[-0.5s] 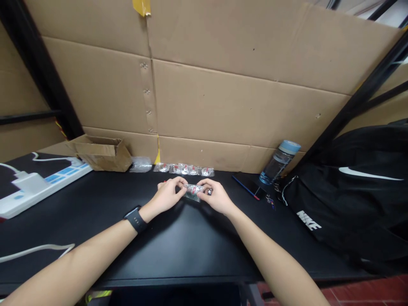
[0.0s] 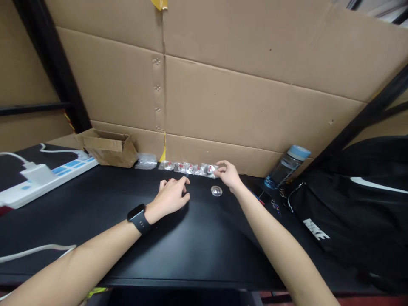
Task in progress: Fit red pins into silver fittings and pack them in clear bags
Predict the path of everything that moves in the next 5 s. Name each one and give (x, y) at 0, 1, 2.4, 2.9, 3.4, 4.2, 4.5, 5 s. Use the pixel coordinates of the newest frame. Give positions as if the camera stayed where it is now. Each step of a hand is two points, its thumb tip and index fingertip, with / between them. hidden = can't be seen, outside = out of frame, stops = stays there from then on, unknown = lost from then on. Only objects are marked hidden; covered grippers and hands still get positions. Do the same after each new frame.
round silver fitting: (216, 190) (216, 189) (206, 180) (196, 184) (197, 182) (196, 183) (197, 184) (194, 194)
red pin: hidden (174, 182) (191, 183) (192, 183) (192, 184) (192, 184) (195, 183) (198, 192)
left hand: (187, 194)/(190, 186) (171, 183)/(171, 185) (190, 182)/(190, 183) (191, 182)/(193, 183) (194, 183)/(194, 184) (191, 183)/(192, 184) (192, 183)/(192, 183) (196, 196)/(196, 190)
right hand: (213, 173)/(215, 167) (214, 196)/(212, 182) (206, 188)/(205, 176) (194, 195)/(196, 177) (195, 195)/(198, 177) (194, 194)/(198, 181) (198, 185)/(196, 184) (200, 189)/(200, 192)

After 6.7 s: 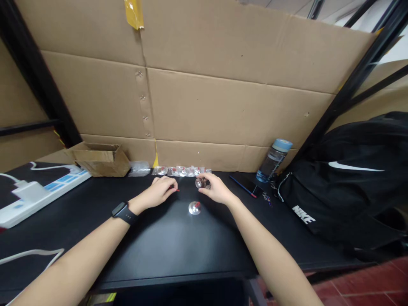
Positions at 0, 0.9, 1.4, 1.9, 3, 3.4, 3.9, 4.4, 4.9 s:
round silver fitting: (194, 208) (194, 208) (194, 208) (194, 208) (194, 208) (194, 204) (189, 186) (188, 184) (192, 182)
round silver fitting: (200, 183) (187, 183) (187, 184) (187, 185) (187, 197) (186, 193) (187, 186) (187, 184) (191, 182)
red pin: (177, 190) (184, 184) (184, 186) (185, 186) (189, 193) (183, 190) (183, 184) (183, 183) (187, 182)
left hand: (177, 189)/(176, 191) (183, 184)/(184, 185) (183, 184)/(184, 185) (183, 185)/(184, 186) (188, 195)/(188, 195) (185, 191)/(183, 192) (184, 185)/(184, 184) (184, 186)/(184, 185) (143, 176)/(144, 172)
right hand: (201, 191)/(197, 179) (185, 194)/(188, 177) (184, 196)/(190, 180) (189, 186)/(188, 186) (191, 194)/(192, 194) (199, 203)/(198, 204) (189, 188)/(191, 188) (192, 185)/(191, 178) (194, 182)/(192, 176)

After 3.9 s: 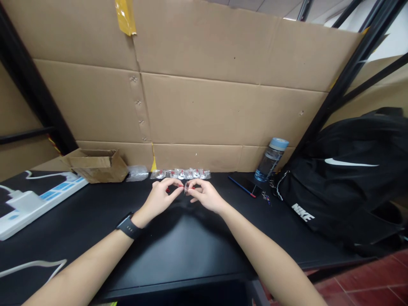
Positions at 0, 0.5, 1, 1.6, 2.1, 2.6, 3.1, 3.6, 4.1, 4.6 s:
round silver fitting: (187, 189) (186, 187) (190, 185) (200, 176) (208, 187) (208, 200) (200, 201) (195, 202) (194, 196) (192, 194)
red pin: hidden hidden hidden hidden (212, 186) (210, 201) (205, 199) (200, 197) (194, 195) (193, 195)
round silver fitting: (185, 189) (185, 187) (190, 185) (198, 176) (206, 187) (206, 200) (199, 202) (194, 203) (193, 196) (191, 195)
red pin: (182, 187) (182, 186) (185, 185) (194, 177) (202, 183) hidden hidden hidden hidden hidden
small clear bag: hidden hidden (140, 175) (174, 183) (195, 198) (197, 200) (198, 202) (194, 207) (193, 196) (191, 194)
left hand: (182, 188)/(183, 187) (183, 189)/(182, 188) (141, 180)/(142, 176) (170, 188)/(172, 188) (192, 221)/(200, 209) (195, 225)/(203, 211) (193, 229)/(204, 216) (183, 213)/(191, 214) (186, 198)/(185, 199) (184, 197)/(186, 189)
right hand: (188, 190)/(190, 191) (190, 187)/(189, 180) (192, 185)/(190, 178) (200, 181)/(199, 170) (206, 199)/(200, 186) (210, 213)/(206, 203) (203, 209)/(198, 196) (199, 202)/(194, 194) (203, 200)/(201, 201) (203, 196)/(194, 190)

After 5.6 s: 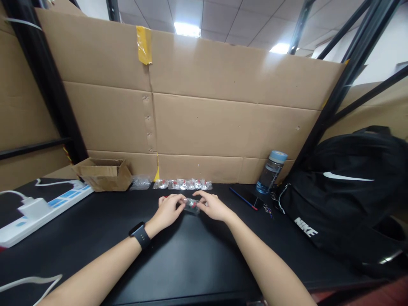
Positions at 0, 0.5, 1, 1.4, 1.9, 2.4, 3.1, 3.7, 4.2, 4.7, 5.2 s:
round silver fitting: (192, 206) (192, 201) (159, 181) hidden hidden hidden hidden hidden hidden hidden hidden
round silver fitting: (191, 206) (191, 202) (158, 181) hidden hidden hidden hidden hidden hidden hidden hidden
small clear bag: (192, 206) (192, 202) (158, 181) hidden hidden hidden hidden hidden hidden hidden hidden
round silver fitting: hidden hidden (208, 203) (210, 202) (210, 201) (191, 197) (186, 199) (185, 198) (185, 197) (184, 206) (193, 215)
red pin: hidden hidden hidden hidden (171, 200) (184, 197) (184, 199) (184, 198) (185, 199) (187, 203) (190, 206)
left hand: (184, 204)/(187, 203) (186, 202)/(187, 199) (165, 183)/(161, 180) (168, 189)/(168, 186) (172, 200)/(171, 201) (182, 197)/(184, 199) (184, 199)/(185, 200) (183, 200)/(185, 200) (182, 199)/(183, 198) (186, 204)/(188, 198) (164, 198)/(165, 198)
right hand: (198, 206)/(193, 197) (195, 202)/(196, 192) (206, 198)/(203, 187) (209, 209)/(206, 197) (209, 208)/(205, 194) (192, 204)/(191, 193) (187, 208)/(187, 194) (185, 207)/(189, 195) (188, 202)/(187, 200) (191, 201)/(189, 204) (195, 208)/(195, 211)

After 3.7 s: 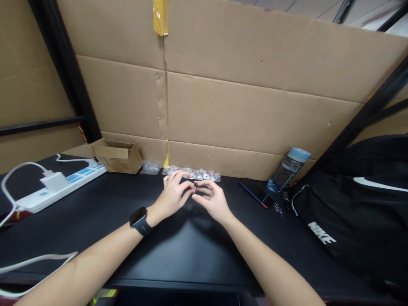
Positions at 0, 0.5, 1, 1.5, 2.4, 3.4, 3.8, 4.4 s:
round silver fitting: (194, 188) (195, 187) (194, 196) (201, 205) stops
red pin: (193, 188) (194, 188) (196, 193) (198, 196) (202, 201) hidden hidden hidden
round silver fitting: hidden hidden hidden hidden (216, 190) (196, 188) (195, 188) (194, 191)
red pin: hidden hidden hidden (175, 187) (183, 187) (192, 188) stops
left hand: (192, 189)/(193, 189) (191, 188)/(192, 188) (195, 193)/(196, 188) (173, 185)/(173, 185) (183, 187)/(181, 190) (192, 187)/(194, 188) stops
right hand: (194, 197)/(198, 185) (197, 191)/(196, 190) (199, 191)/(198, 194) (202, 198)/(203, 201) (217, 196)/(215, 188) (194, 197)/(198, 188) (193, 197)/(197, 188) (198, 193)/(198, 195)

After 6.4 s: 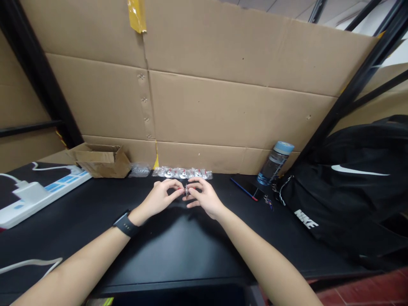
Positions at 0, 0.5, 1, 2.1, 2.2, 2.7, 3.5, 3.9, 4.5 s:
round silver fitting: (187, 192) (192, 186) (196, 183) (198, 182) (201, 179) (209, 175) (207, 201) (199, 204) (195, 199)
red pin: (194, 192) (196, 187) (200, 184) (203, 183) (205, 181) (207, 189) (210, 201) hidden hidden
round silver fitting: (186, 192) (191, 186) (194, 183) (197, 182) (199, 179) (208, 175) (206, 202) (198, 205) (194, 200)
red pin: (183, 190) (186, 187) (190, 185) (192, 184) (195, 181) hidden hidden (196, 204) hidden
red pin: hidden (165, 187) (169, 192) (168, 195) (168, 195) (168, 195) (168, 195) (168, 195) hidden
small clear bag: hidden hidden (140, 171) (139, 164) (145, 161) (194, 201) (196, 201) (196, 203) (194, 203)
left hand: (184, 190)/(184, 191) (161, 185)/(161, 181) (169, 191)/(167, 192) (138, 170)/(138, 172) (147, 171)/(147, 172) (195, 216)/(200, 213) (195, 226)/(204, 214) (193, 231)/(204, 217) (186, 210)/(191, 213)
right hand: (188, 189)/(188, 183) (193, 184)/(191, 180) (193, 190)/(194, 178) (196, 187)/(196, 176) (198, 185)/(199, 174) (206, 182)/(206, 171) (209, 215)/(208, 203) (205, 210)/(200, 200) (195, 198)/(195, 190)

